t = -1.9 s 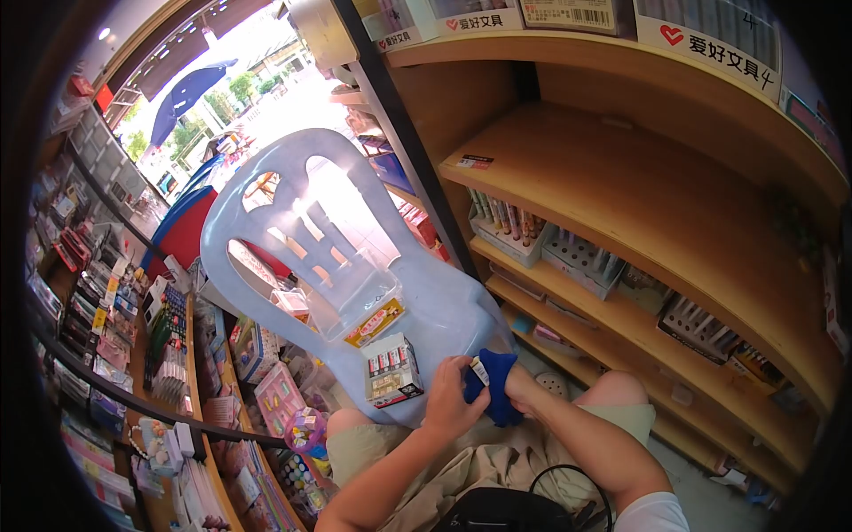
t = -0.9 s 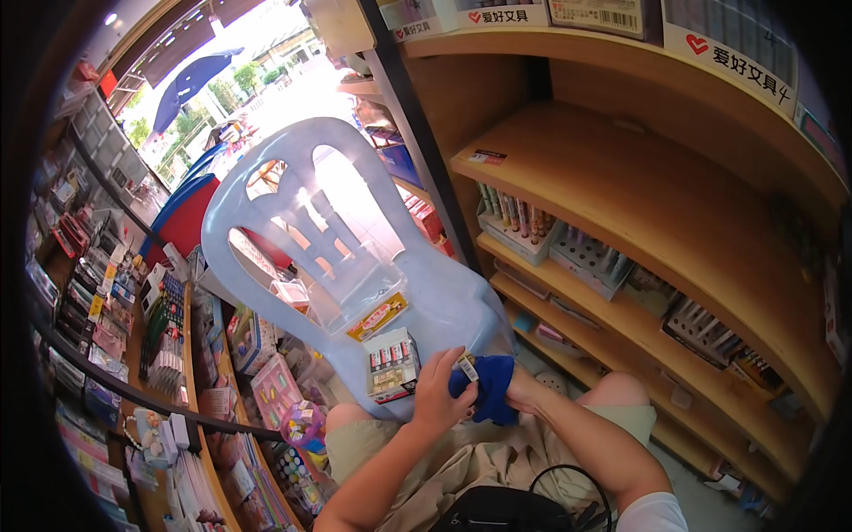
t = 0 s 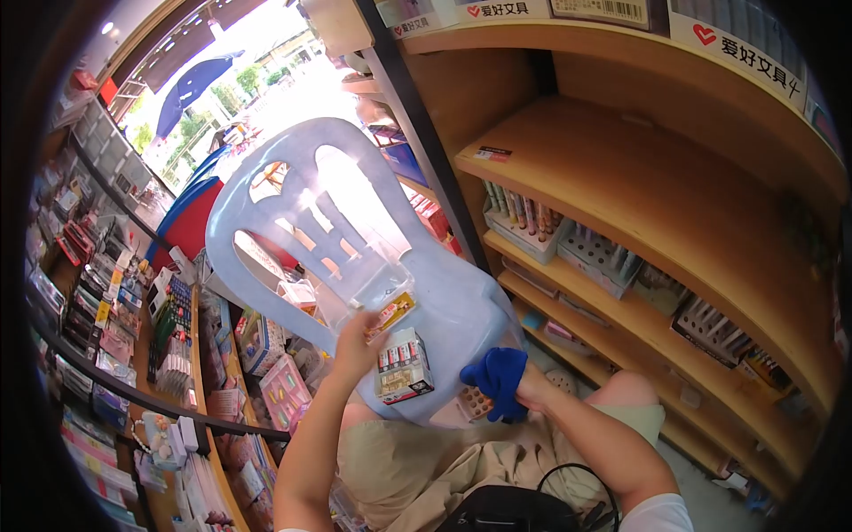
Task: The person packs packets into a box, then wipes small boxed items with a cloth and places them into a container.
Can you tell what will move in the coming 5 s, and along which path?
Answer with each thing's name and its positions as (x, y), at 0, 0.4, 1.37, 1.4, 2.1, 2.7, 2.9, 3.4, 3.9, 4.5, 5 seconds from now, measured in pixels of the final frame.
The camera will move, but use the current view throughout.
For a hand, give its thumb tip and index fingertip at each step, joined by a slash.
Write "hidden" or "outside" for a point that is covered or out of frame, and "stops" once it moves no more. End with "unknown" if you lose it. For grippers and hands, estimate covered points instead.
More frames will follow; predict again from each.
blue cloth: (498, 380) (499, 382) (501, 383) (501, 384) (498, 389) (492, 394) (493, 393) (495, 389) (494, 385) (490, 399) (499, 395)
small yellow eraser pack: hidden hidden hidden hidden hidden (466, 376) (466, 376) (361, 301) hidden hidden hidden
left hand: (386, 335)/(375, 314) (391, 376)/(393, 361) (493, 394)/(481, 359) (494, 396)/(483, 359) (493, 399)/(484, 359) (479, 396)/(462, 364) (479, 393)/(463, 367) (373, 312)/(356, 294) (384, 383)/(384, 369) (472, 390)/(481, 366) (481, 382)/(481, 366)
right hand: (485, 372)/(493, 382) (486, 370)/(494, 377) (487, 368)/(479, 367) (488, 369)/(480, 367) (483, 380)/(476, 375) (478, 386)/(467, 385) (478, 379)/(469, 380) (488, 380)/(481, 378) (486, 372)/(480, 371) (483, 379)/(476, 378) (483, 372)/(476, 377)

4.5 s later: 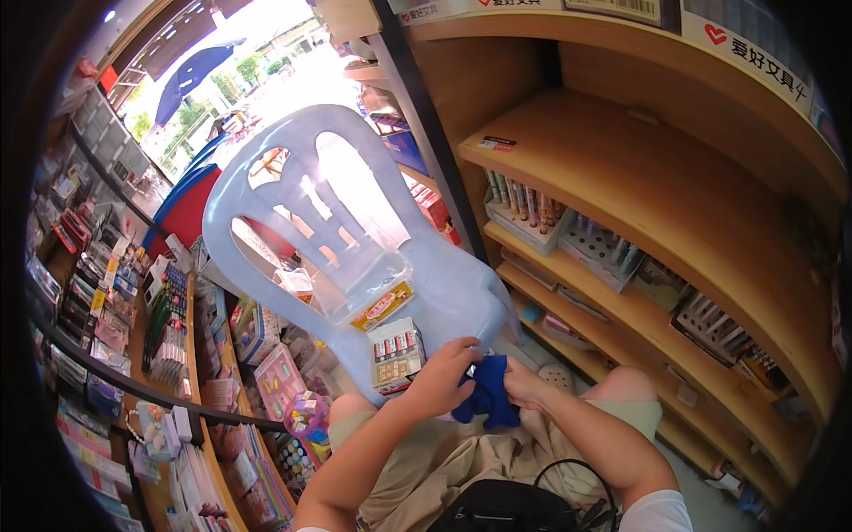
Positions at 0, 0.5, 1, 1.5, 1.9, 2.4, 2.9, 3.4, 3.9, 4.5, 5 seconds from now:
blue cloth: (489, 391) (497, 388) (496, 387) (490, 388) (492, 381) (495, 378) (494, 378) (496, 378) (494, 377) (500, 379) (505, 380)
small yellow eraser pack: (470, 370) (480, 369) (471, 374) (465, 370) (456, 359) hidden hidden hidden hidden hidden hidden
small yellow eraser pack: hidden hidden hidden hidden hidden hidden hidden hidden (433, 351) (486, 369) (489, 370)
left hand: (471, 382)/(480, 358) (479, 374)/(480, 357) (476, 385)/(464, 373) (472, 382)/(456, 367) (462, 364)/(450, 355) (389, 334)/(377, 316) (397, 378)/(399, 365) (401, 379)/(404, 359) (436, 369)/(431, 339) (492, 386)/(473, 348) (495, 388)/(474, 352)
right hand: (481, 371)/(474, 370) (482, 364)/(474, 368) (478, 382)/(472, 379) (477, 372)/(469, 374) (484, 371)/(475, 372) (484, 365)/(478, 365) (483, 363)/(478, 365) (485, 365)/(480, 366) (484, 355)/(478, 356) (486, 356)/(478, 351) (492, 354)/(473, 352)

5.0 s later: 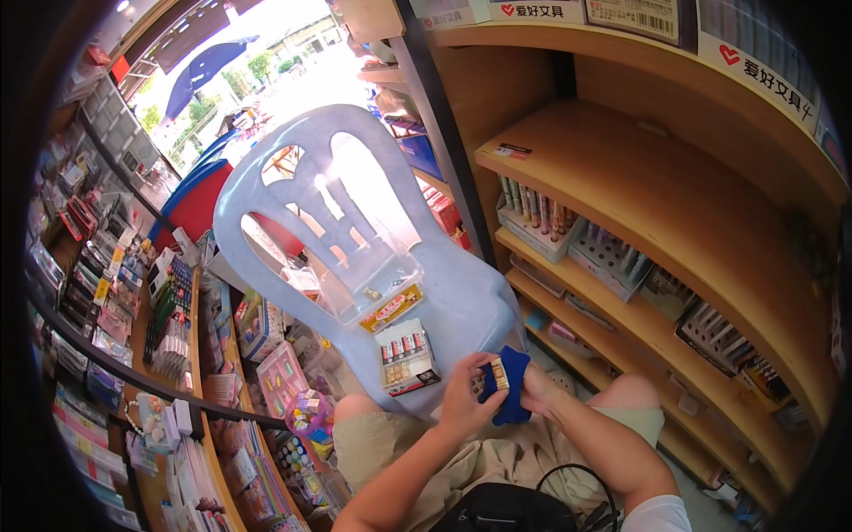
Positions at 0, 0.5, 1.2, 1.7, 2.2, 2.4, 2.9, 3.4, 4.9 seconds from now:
small yellow eraser pack: (498, 374) (481, 366) (382, 289) hidden hidden hidden hidden hidden hidden
left hand: (503, 391)/(484, 356) (488, 386)/(484, 352) (388, 300)/(374, 282) (404, 378)/(417, 370) (387, 378)/(392, 380) (387, 381)/(392, 381) (409, 381)/(408, 375) (395, 393)/(413, 385) (390, 393)/(391, 391)
right hand: (501, 358)/(482, 355) (490, 372)/(480, 364) stops

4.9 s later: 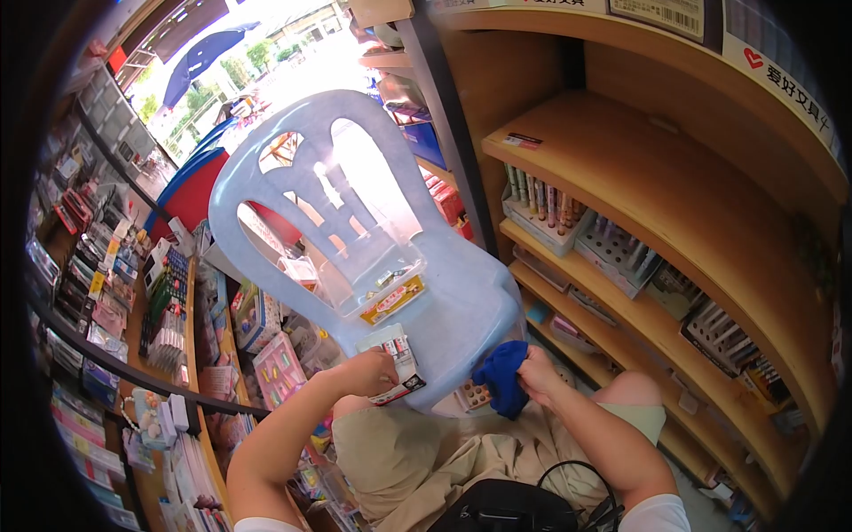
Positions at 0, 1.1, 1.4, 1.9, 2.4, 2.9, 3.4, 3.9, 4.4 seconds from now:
bunch of yellow eraser packs: hidden (413, 357) (493, 362) (501, 369) (495, 369) (498, 378) (493, 372) (488, 366) (375, 272)
left hand: (390, 388)/(392, 386) (410, 373)/(407, 336) (510, 384)/(495, 348) (507, 385)/(486, 354) (507, 385)/(490, 353) (509, 390)/(491, 365) (483, 375)/(494, 371) (486, 374)/(495, 365) (387, 282)/(369, 269)
right hand: (498, 364)/(494, 357) (501, 349)/(489, 346) (503, 353)/(500, 347) (519, 345)/(507, 352) (507, 352)/(498, 350) (506, 354)/(513, 363) (492, 369)/(488, 349) (502, 347)/(490, 358) (505, 346)/(493, 353)

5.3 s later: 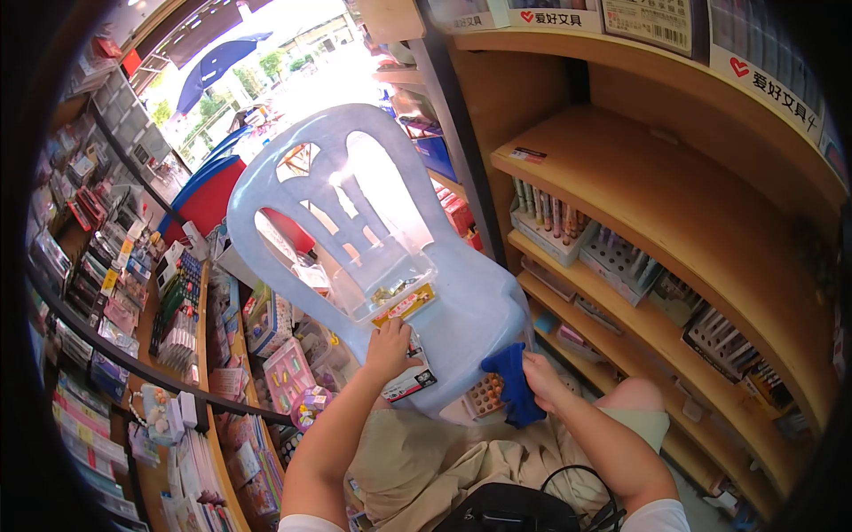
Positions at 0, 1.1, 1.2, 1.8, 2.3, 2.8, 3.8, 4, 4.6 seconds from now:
open cardboard eraser box: (407, 368) (400, 352) (406, 356) stops
white, black and red eraser packs: hidden (427, 333) (465, 348) (508, 367) (497, 360) (498, 362) (491, 360) (490, 360) (440, 324)
left hand: (418, 364)/(408, 334) (423, 348)/(416, 334) (461, 360)/(453, 345) (506, 383)/(499, 365) (490, 379)/(469, 354) (491, 372)/(497, 353) (472, 363)/(472, 357) (477, 368)/(472, 362) (433, 331)/(424, 324)
right hand: (512, 354)/(501, 361) (508, 349)/(495, 354) (503, 351)/(492, 354) (526, 338)/(516, 347) (515, 347)/(512, 341) (497, 365)/(494, 364) (487, 376)/(486, 366) (493, 371)/(488, 366) (495, 370)/(491, 371)

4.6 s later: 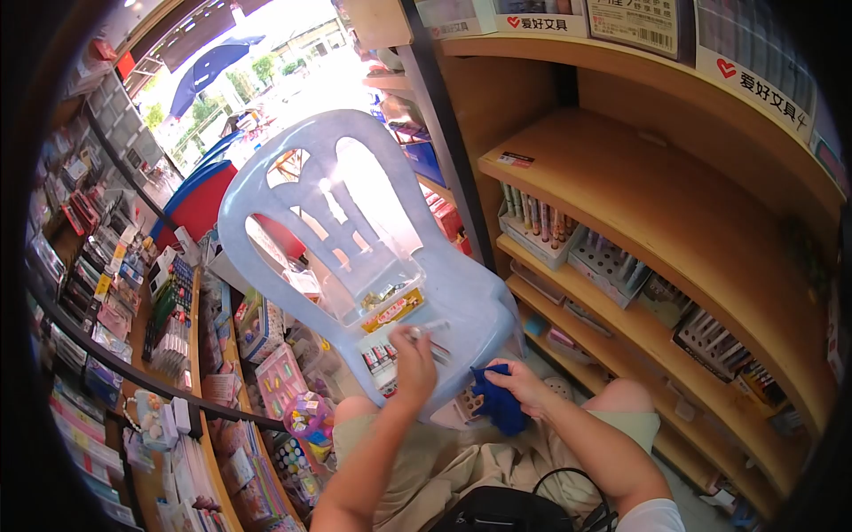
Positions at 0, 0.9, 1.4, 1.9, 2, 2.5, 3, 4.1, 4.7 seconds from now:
blue cloth: (497, 398) (505, 386) (501, 376) (499, 377) (499, 376) (497, 376) (506, 402) (508, 398) (507, 393)
open cardboard eraser box: (386, 363) (386, 363) (408, 368) (404, 363) stops
white, black and red eraser packs: hidden hidden hidden (390, 336) (390, 336) (394, 339) (489, 395) (490, 386) (478, 375)
left hand: (421, 336)/(413, 329) (406, 363)/(395, 342) (411, 355)/(394, 336) (402, 362)/(385, 342) (403, 363)/(386, 342) (405, 355)/(384, 327) (498, 407)/(493, 364) (497, 405)/(483, 361) (486, 391)/(466, 353)
right hand: (484, 373)/(480, 375) (516, 354)/(496, 357) (508, 356)/(492, 358) (506, 355)/(490, 358) (507, 355)/(492, 357) (504, 355)/(488, 352) (496, 373)/(490, 366) (493, 366)/(481, 375) (494, 369)/(486, 366)

